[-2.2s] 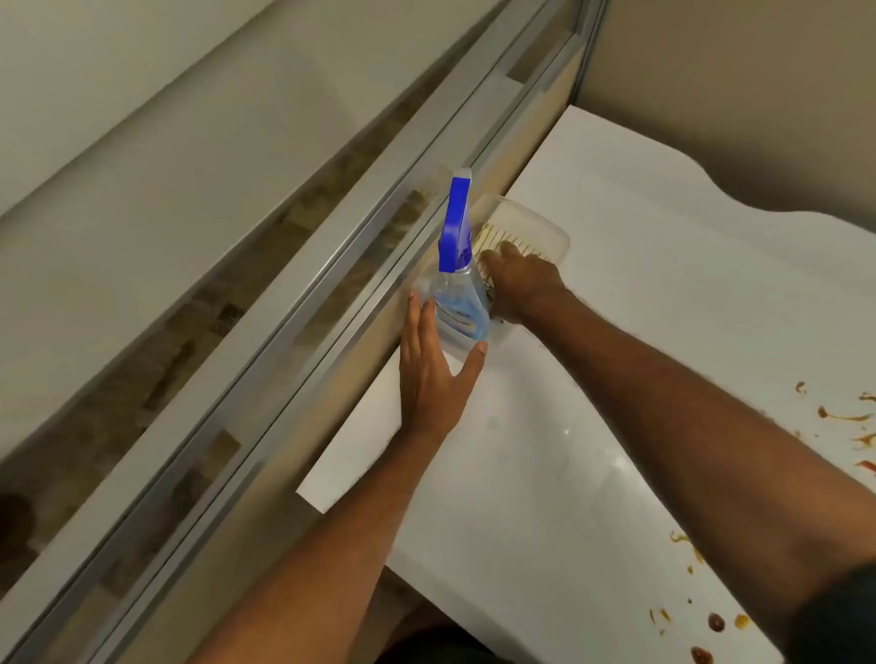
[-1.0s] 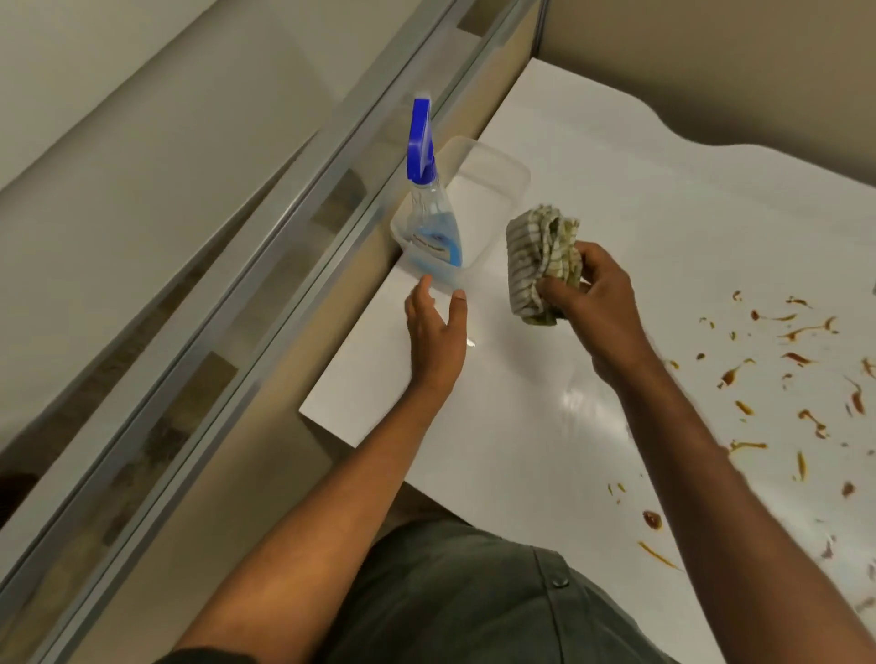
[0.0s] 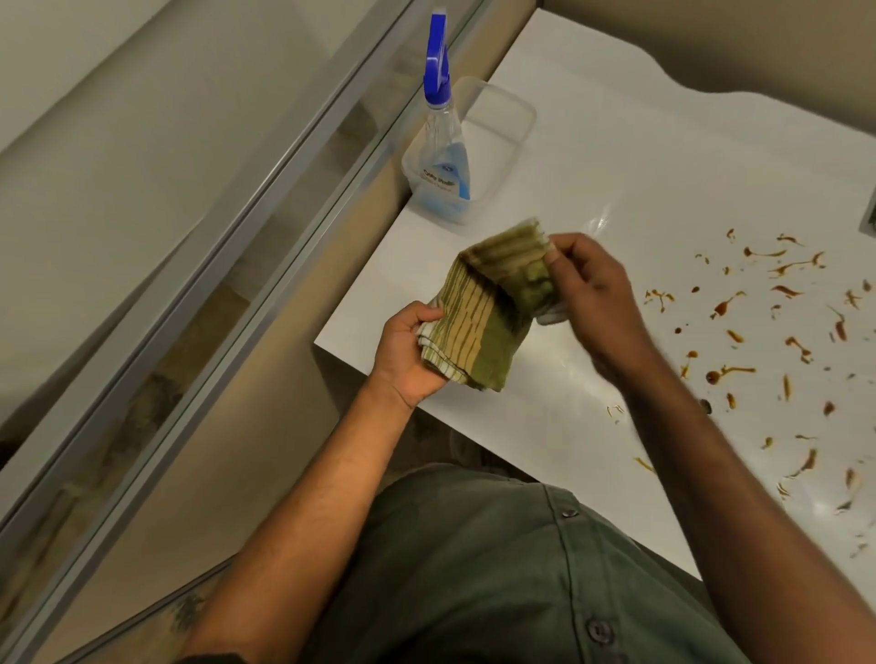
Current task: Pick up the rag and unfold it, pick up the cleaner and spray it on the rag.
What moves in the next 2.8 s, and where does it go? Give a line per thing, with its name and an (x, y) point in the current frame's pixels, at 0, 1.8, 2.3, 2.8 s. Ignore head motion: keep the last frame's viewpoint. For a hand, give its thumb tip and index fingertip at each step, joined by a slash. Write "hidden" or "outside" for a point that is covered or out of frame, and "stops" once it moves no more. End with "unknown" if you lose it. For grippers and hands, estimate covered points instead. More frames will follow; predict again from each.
green striped rag: (486, 304) (392, 310) (405, 292) (423, 268)
blue spray cleaner bottle: (442, 133) (441, 139) (485, 218) (548, 333)
left hand: (450, 312)/(470, 303) (380, 272)/(421, 273) unknown
right hand: (553, 250)/(531, 253) (419, 104)/(445, 52) unknown

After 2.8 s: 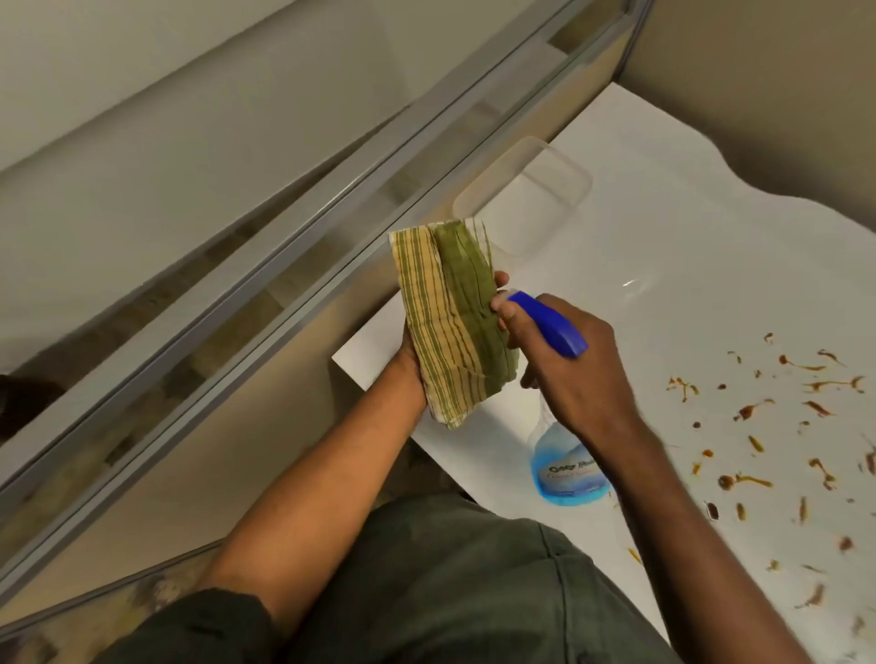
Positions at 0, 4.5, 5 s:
green striped rag: (453, 318) (432, 436) (582, 556)
blue spray cleaner bottle: (564, 411) (425, 296) (425, 296)
left hand: (461, 278)/(522, 291) (453, 411)/(494, 424) (592, 524)/(614, 552)
right hand: (504, 312)/(507, 328) (530, 416)/(562, 384) (667, 613)/(637, 610)

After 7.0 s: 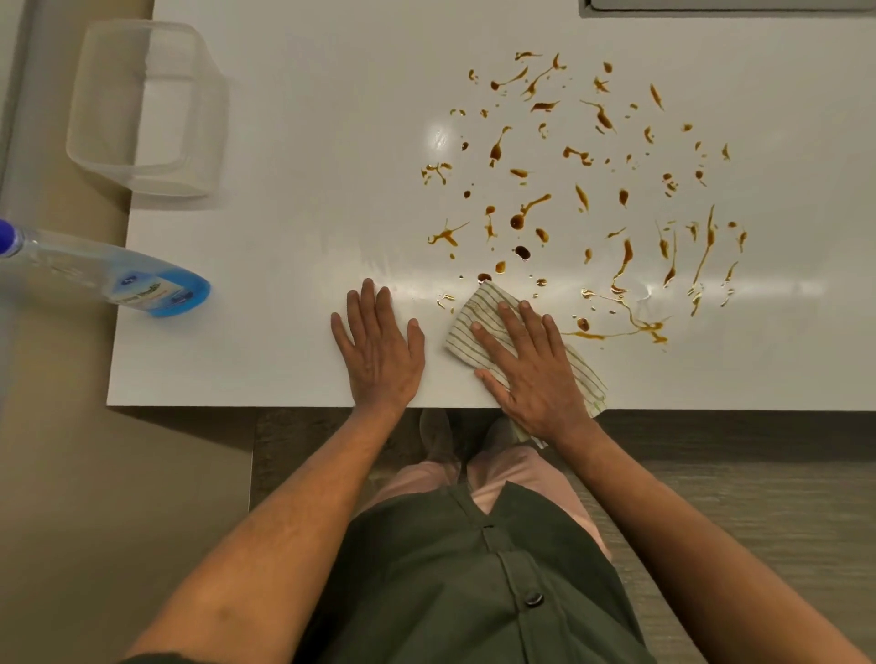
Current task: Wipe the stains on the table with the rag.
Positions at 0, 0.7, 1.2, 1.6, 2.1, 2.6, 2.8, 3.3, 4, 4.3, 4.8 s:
green striped rag: (523, 361) (477, 321) (520, 295) (533, 328) (477, 335) (468, 288) (512, 334) (445, 291) (454, 335) (541, 308) (504, 375)
left hand: (410, 325)/(376, 293) (406, 324)/(374, 291) (405, 323)/(373, 291) (404, 323)/(372, 290) (406, 324)/(374, 291) (406, 325)/(377, 292) (389, 318)/(364, 286) (375, 307)/(344, 269) (365, 307)/(345, 268) stops
right hand: (485, 371)/(486, 322) (448, 332)/(443, 292) (498, 294)/(500, 251) (508, 330)/(501, 285) (463, 337)/(451, 294) (444, 290)/(442, 250) (485, 335)/(474, 295) (424, 303)/(414, 264) (425, 342)/(412, 302) (506, 295)/(507, 256) (473, 395)/(454, 357)

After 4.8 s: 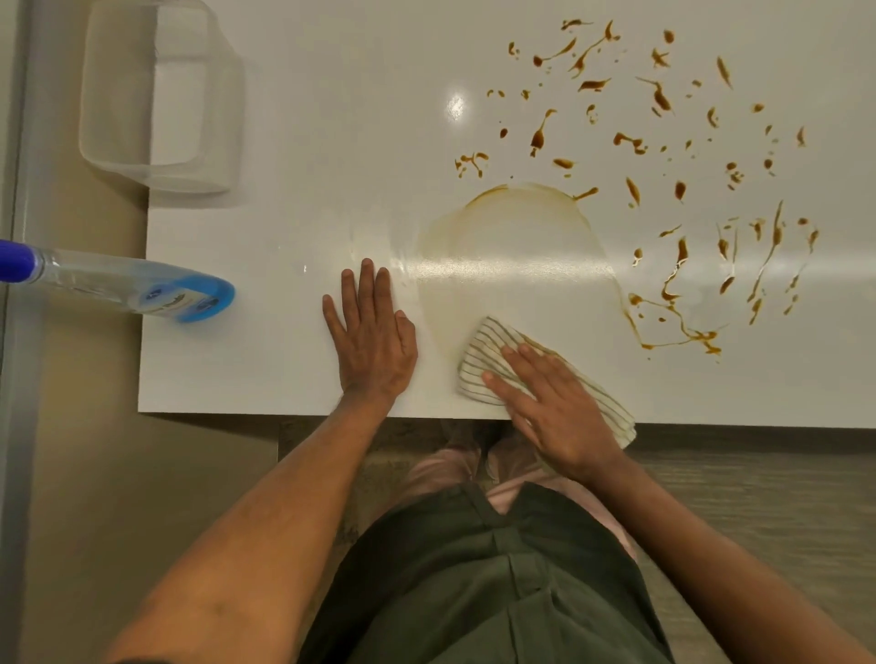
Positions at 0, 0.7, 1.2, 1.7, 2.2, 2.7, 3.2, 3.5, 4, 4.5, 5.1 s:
green striped rag: (543, 387) (463, 251) (475, 313) (450, 203) (483, 334) (468, 143) (525, 331) (467, 198) (549, 283) (543, 368) (544, 294)
right hand: (509, 406)/(490, 367) (440, 279)/(422, 231) (443, 325)/(420, 284) (424, 231)/(408, 185) (448, 347)/(427, 305) (445, 150)/(429, 108) (500, 336)/(473, 297) (426, 203)/(411, 157) (531, 290)/(513, 242) (529, 371)/(511, 324) (527, 305)/(518, 253)

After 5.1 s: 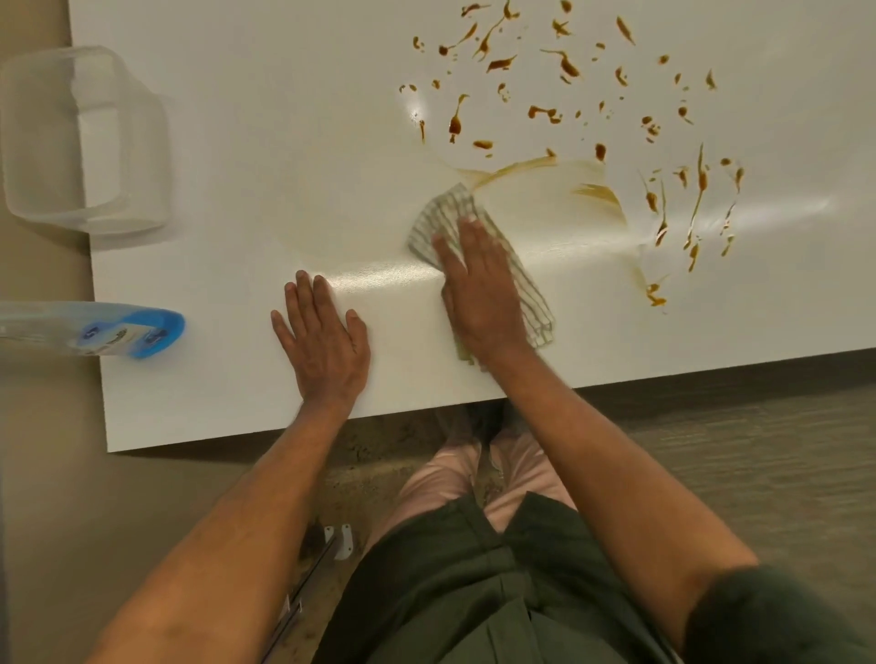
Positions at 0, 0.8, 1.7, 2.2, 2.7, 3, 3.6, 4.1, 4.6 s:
green striped rag: (480, 274) (473, 299) (465, 340) (365, 299) (366, 127) (462, 293) (430, 320) (383, 327) (298, 161)
left hand: (343, 315)/(309, 283) (343, 314)/(309, 282) (342, 313)/(308, 280) (311, 308)/(283, 283) (342, 307)/(303, 276) (345, 308)/(303, 276) (343, 306)/(305, 275) (298, 306)/(275, 283) (335, 305)/(297, 278)
right hand: (466, 288)/(448, 238) (469, 307)/(447, 258) (443, 352)/(414, 313) (322, 319)/(299, 298) (348, 138)/(322, 95) (458, 298)/(431, 266) (415, 333)/(398, 289) (351, 352)/(321, 329) (287, 167)/(253, 149)

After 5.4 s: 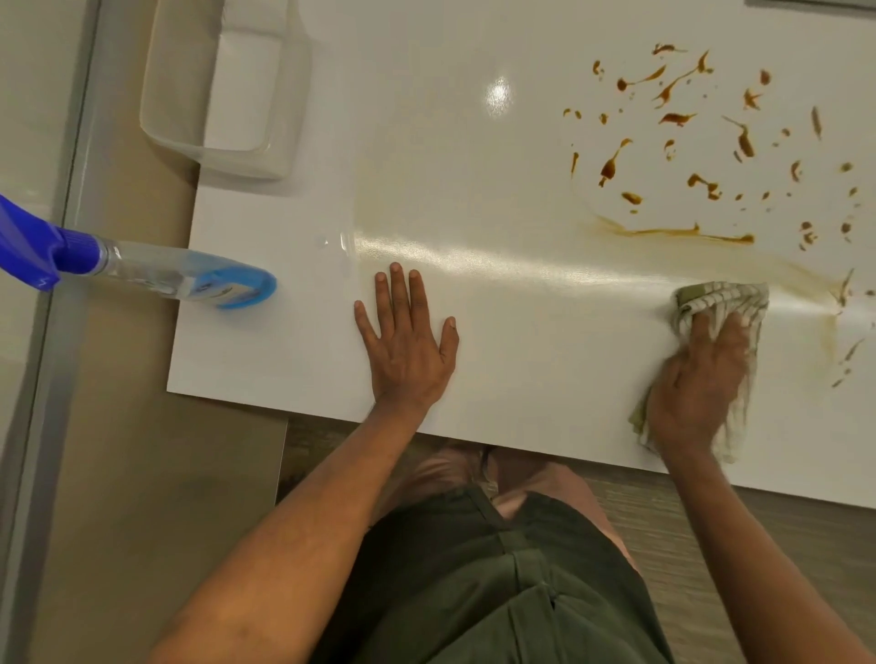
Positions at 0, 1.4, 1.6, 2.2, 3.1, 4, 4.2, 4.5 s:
green striped rag: (706, 367) (818, 413) outside outside (848, 241) (838, 229) (766, 367) outside
left hand: (444, 318)/(403, 275) (605, 321)/(584, 273) stops
right hand: (676, 360)/(696, 312) (802, 401)/(818, 353) outside outside (840, 235)/(864, 183) (802, 245)/(818, 187) (750, 371)/(739, 321) outside

